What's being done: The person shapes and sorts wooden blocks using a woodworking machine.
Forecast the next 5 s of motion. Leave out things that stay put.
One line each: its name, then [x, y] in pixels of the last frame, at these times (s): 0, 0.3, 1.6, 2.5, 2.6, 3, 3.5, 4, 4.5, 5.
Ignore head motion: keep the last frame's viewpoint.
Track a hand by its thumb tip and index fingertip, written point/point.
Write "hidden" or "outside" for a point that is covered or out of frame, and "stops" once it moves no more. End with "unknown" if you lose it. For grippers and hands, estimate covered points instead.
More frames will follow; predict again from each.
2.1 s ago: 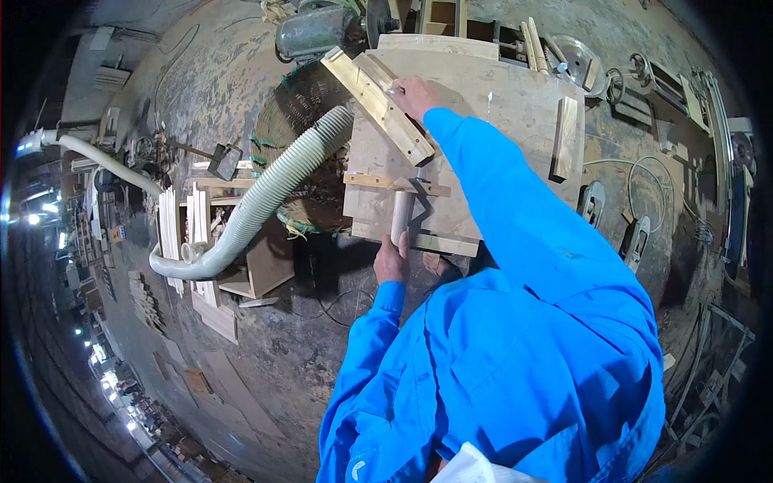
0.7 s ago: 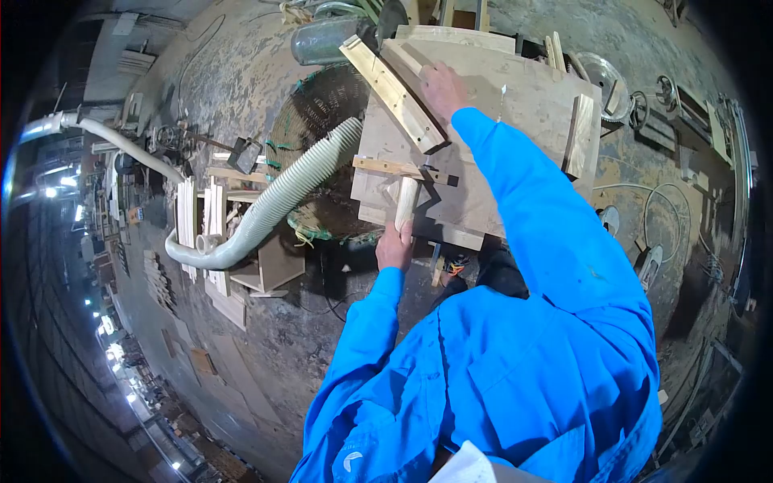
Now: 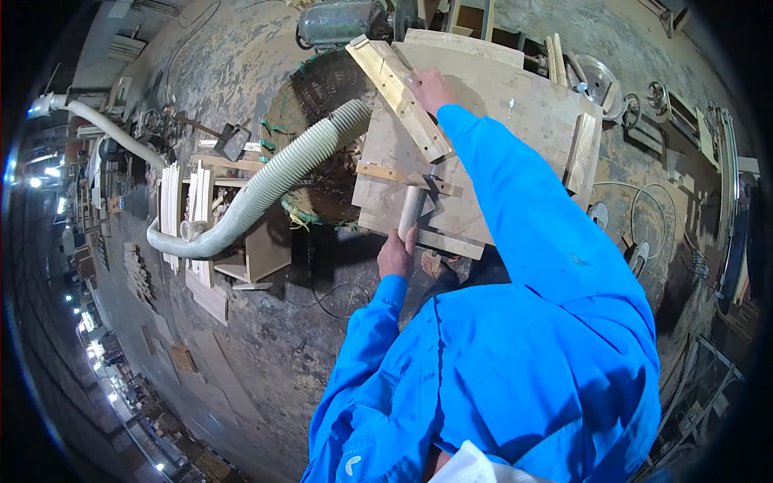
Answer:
plywood sliding saw table with handle: [459, 157] [463, 145] [478, 138] [468, 163] [465, 160] [458, 160] [460, 149] [468, 126] [469, 116] [463, 137]
short wooden block: [396, 66] [402, 56] [460, 72] [440, 86] [427, 83] [398, 78] [399, 65] [409, 37] [411, 30] [405, 49]
left hand: [413, 229]/[400, 237] [415, 217]/[403, 226] [416, 205]/[404, 213] [408, 245]/[395, 250] [408, 245]/[395, 251] [409, 244]/[397, 248] [413, 232]/[400, 239] [420, 194]/[408, 203] [422, 183]/[409, 193] [414, 214]/[404, 220]
right hand: [410, 80]/[415, 77] [412, 70]/[418, 69] [465, 90]/[464, 89] [456, 99]/[467, 97] [435, 95]/[443, 95] [405, 89]/[408, 86] [406, 77]/[408, 76] [415, 48]/[416, 49] [416, 40]/[416, 40] [412, 61]/[413, 62]

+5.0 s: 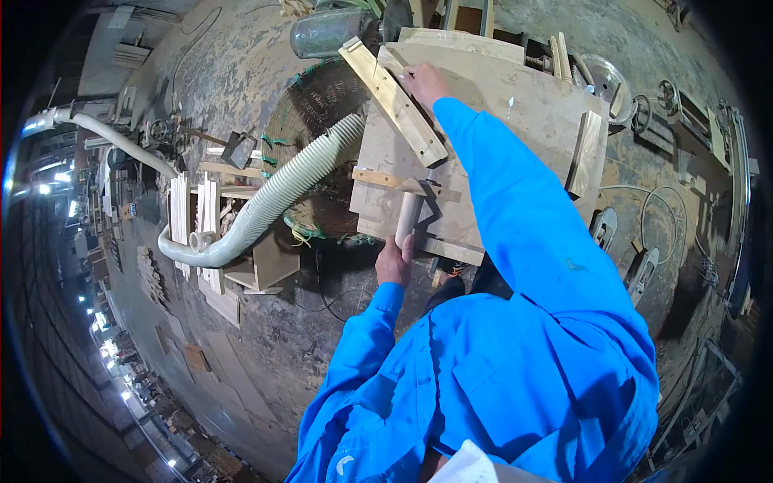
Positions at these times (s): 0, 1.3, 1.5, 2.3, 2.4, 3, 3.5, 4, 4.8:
plywood sliding saw table with handle: [459, 155] [461, 137] [458, 147] [462, 140] [461, 136] [462, 134] [458, 156] [456, 160] [459, 129]
short wooden block: [395, 64] [398, 47] [395, 56] [397, 48] [398, 44] [417, 44] [393, 76] [388, 71] [394, 42]
left hand: [408, 237]/[400, 241] [414, 217]/[403, 222] [410, 229]/[401, 234] [414, 218]/[404, 225] [415, 211]/[404, 219] [413, 220]/[400, 225] [408, 247]/[397, 252] [408, 248]/[398, 250] [415, 209]/[403, 219]
right hand: [402, 77]/[404, 77] [405, 60]/[408, 61] [404, 71]/[407, 71] [406, 60]/[407, 61] [406, 55]/[407, 56] [425, 61]/[430, 55] [403, 90]/[406, 87] [395, 76]/[396, 76] [401, 46]/[402, 49]

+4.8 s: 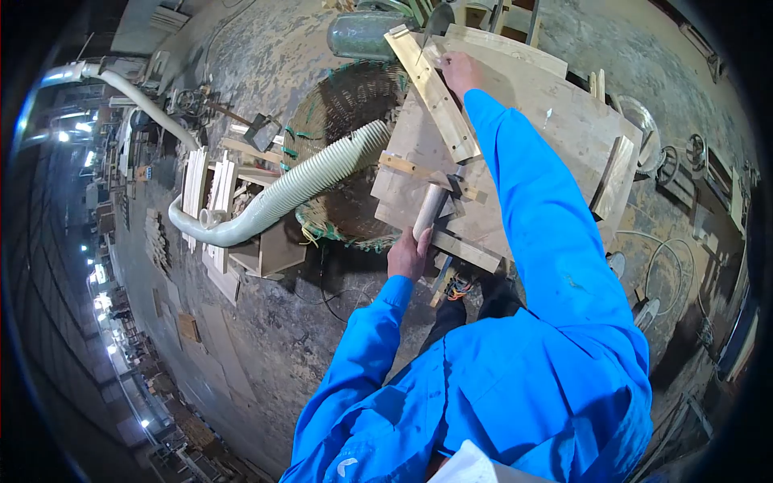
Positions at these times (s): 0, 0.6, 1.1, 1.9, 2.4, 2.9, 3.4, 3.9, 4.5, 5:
plywood sliding saw table with handle: [486, 157] [478, 190] [447, 230] [477, 239] [479, 228] [465, 223] [469, 208] [484, 169] [496, 179] [477, 228]
short wooden block: [612, 176] [612, 176] [612, 176] [599, 210] [511, 153] [434, 107] [431, 90] [432, 69] [453, 57] [466, 73]
left hand: [428, 231]/[414, 238] [421, 249]/[408, 253] [402, 283]/[394, 282] [402, 293]/[393, 293] [402, 292]/[392, 292] [404, 290]/[393, 293] [409, 278]/[399, 280] [423, 242]/[411, 247] [429, 233]/[417, 237] [414, 265]/[404, 264]
right hand: [440, 61]/[440, 63] [476, 111]/[477, 102] [218, 225]/[210, 190] [564, 277]/[584, 274] [502, 219]/[517, 206] [433, 152]/[438, 139] [433, 130]/[439, 119] [446, 95]/[451, 84] [452, 88]/[456, 82] [459, 110]/[470, 95]

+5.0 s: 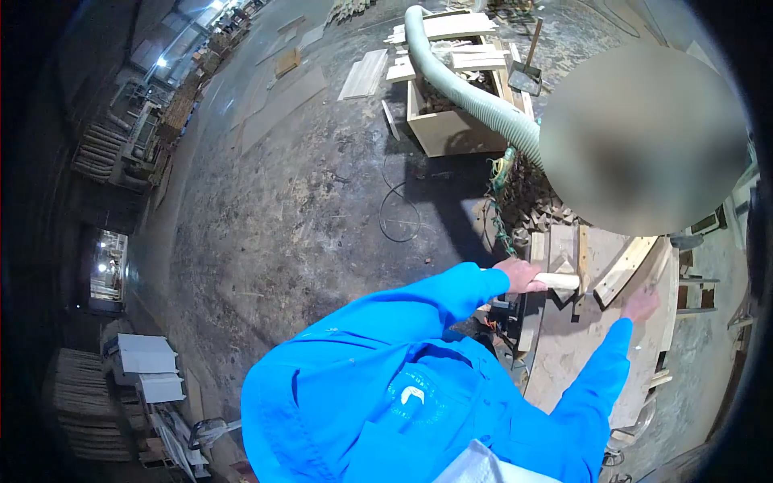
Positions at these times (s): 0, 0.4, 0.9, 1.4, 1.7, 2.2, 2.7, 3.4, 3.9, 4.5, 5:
plywood sliding saw table with handle: [589, 328] [570, 319] [587, 315] [587, 316] [603, 317] [622, 316] [613, 318] [586, 315] [603, 315] [621, 315] [607, 315]
short wooden block: [652, 268] [634, 261] [639, 251] [651, 251] [666, 256] [679, 260] [673, 274] [653, 250] [666, 253] [677, 260] [666, 273]
left hand: [545, 288]/[533, 277] [521, 286]/[509, 276] [514, 288]/[501, 276] [523, 286]/[510, 273] [545, 287]/[533, 275] [572, 288]/[558, 277] [553, 287]/[544, 273] [520, 284]/[510, 273] [544, 287]/[531, 276] [572, 288]/[559, 277] [547, 286]/[537, 274]
right hand: [645, 280]/[654, 284] [623, 276]/[629, 278] [621, 267]/[625, 268] [634, 261]/[634, 263] [649, 261]/[648, 265] [665, 262]/[664, 265] [654, 282]/[658, 283] [640, 254]/[639, 256] [654, 255]/[652, 256] [671, 257]/[670, 258] [658, 271]/[664, 272]

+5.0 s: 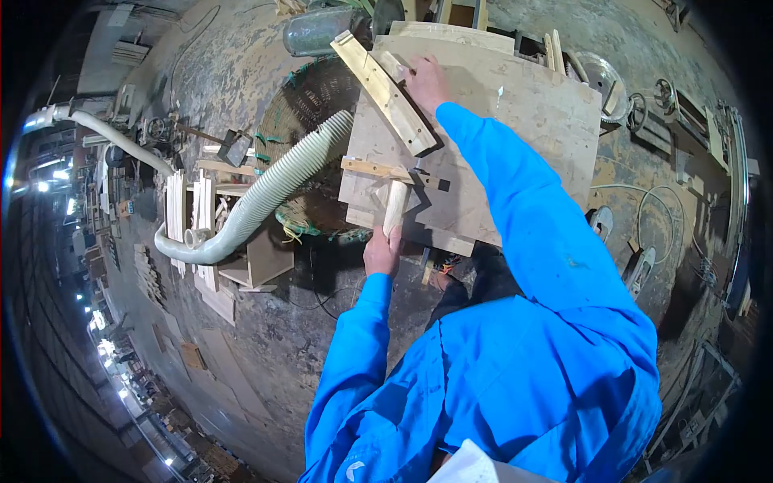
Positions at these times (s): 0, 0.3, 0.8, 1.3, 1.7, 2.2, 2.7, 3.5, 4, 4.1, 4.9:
plywood sliding saw table with handle: [449, 142] [438, 167] [434, 159] [446, 115] [455, 111] [443, 145] [428, 166] [444, 114] [452, 113] [453, 120] [418, 188]
short wooden block: [395, 66] [377, 72] [371, 62] [381, 37] [385, 36] [392, 66] [366, 64] [372, 34] [381, 35] [383, 39] hidden
left hand: [397, 227]/[386, 230] [394, 245]/[383, 250] [395, 245]/[384, 248] [401, 207]/[391, 214] [402, 203]/[392, 211] [396, 233]/[385, 238] [393, 253]/[381, 259] [401, 213]/[390, 221] [401, 211]/[390, 221] [400, 219]/[389, 227] [390, 256]/[381, 263]
right hand: [401, 69]/[404, 59] [385, 79]/[389, 77] [379, 67]/[382, 67] [383, 40]/[387, 39] [389, 40]/[391, 37] [396, 65]/[399, 59] [371, 66]/[376, 69] [381, 36]/[385, 37] [386, 34]/[388, 36] [388, 45]/[391, 44] [423, 57]/[427, 52]

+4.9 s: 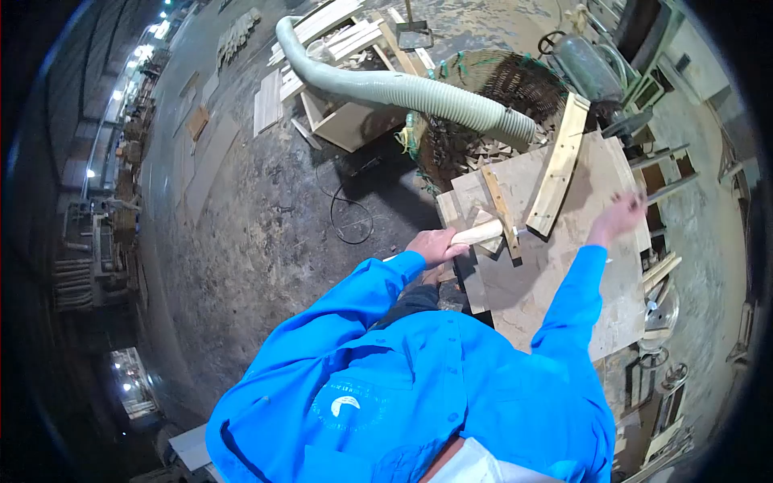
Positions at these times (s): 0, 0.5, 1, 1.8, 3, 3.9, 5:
plywood sliding saw table with handle: [558, 248] [525, 248] [501, 266] [544, 273] [526, 321] [498, 371] [498, 371]
bunch of wooden slats: hidden hidden hidden [432, 376] [432, 376] [436, 371] [437, 361]
left hand: [466, 247]/[449, 241] [449, 253]/[438, 245] [439, 255]/[435, 247] [430, 224]/[455, 215] [453, 293]/[466, 269] [422, 446]/[438, 426] [412, 430]/[411, 419]
right hand: [634, 187]/[636, 186] [427, 120]/[452, 91] [486, 309]/[504, 299] [458, 417]/[474, 418] [354, 397]/[355, 391] [359, 441]/[372, 425] [372, 428]/[381, 417]

